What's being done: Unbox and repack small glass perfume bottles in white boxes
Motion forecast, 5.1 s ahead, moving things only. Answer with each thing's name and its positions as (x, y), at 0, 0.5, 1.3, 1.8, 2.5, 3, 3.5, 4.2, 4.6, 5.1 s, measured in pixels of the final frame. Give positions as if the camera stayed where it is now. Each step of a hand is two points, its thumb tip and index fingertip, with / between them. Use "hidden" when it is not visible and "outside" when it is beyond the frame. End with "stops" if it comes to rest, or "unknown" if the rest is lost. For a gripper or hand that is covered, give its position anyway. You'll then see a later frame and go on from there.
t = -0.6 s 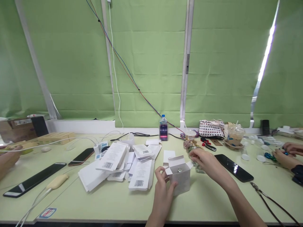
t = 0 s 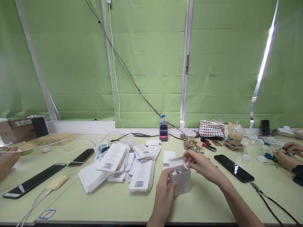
white perfume box: (180, 180) (181, 179) (185, 178) (188, 183) (191, 168) (183, 170) (176, 177) (171, 180) (178, 175) hidden
small glass perfume bottle: (180, 172) (181, 171) (187, 180) hidden hidden (217, 180) (211, 177) (212, 176) (212, 176) hidden
white cardboard insert: (169, 158) (169, 158) (169, 158) (169, 158) (169, 158) (169, 158) (169, 158) (171, 154) (197, 141) (215, 162)
left hand: (175, 181)/(176, 172) (175, 181)/(175, 170) (177, 188)/(180, 174) (208, 191)/(209, 187) (213, 183)/(218, 178) (171, 178)/(179, 158) (166, 183)/(171, 162) (159, 181)/(163, 158) (168, 179)/(173, 160) (189, 178)/(181, 152)
right hand: (190, 164)/(185, 160) (188, 166)/(180, 156) (193, 179)/(196, 188) (204, 187)/(202, 189) (210, 183)/(205, 181) (229, 177)/(226, 176) (209, 164)/(214, 169) (175, 159)/(173, 158) (207, 146)/(199, 139) (221, 169)/(216, 172)

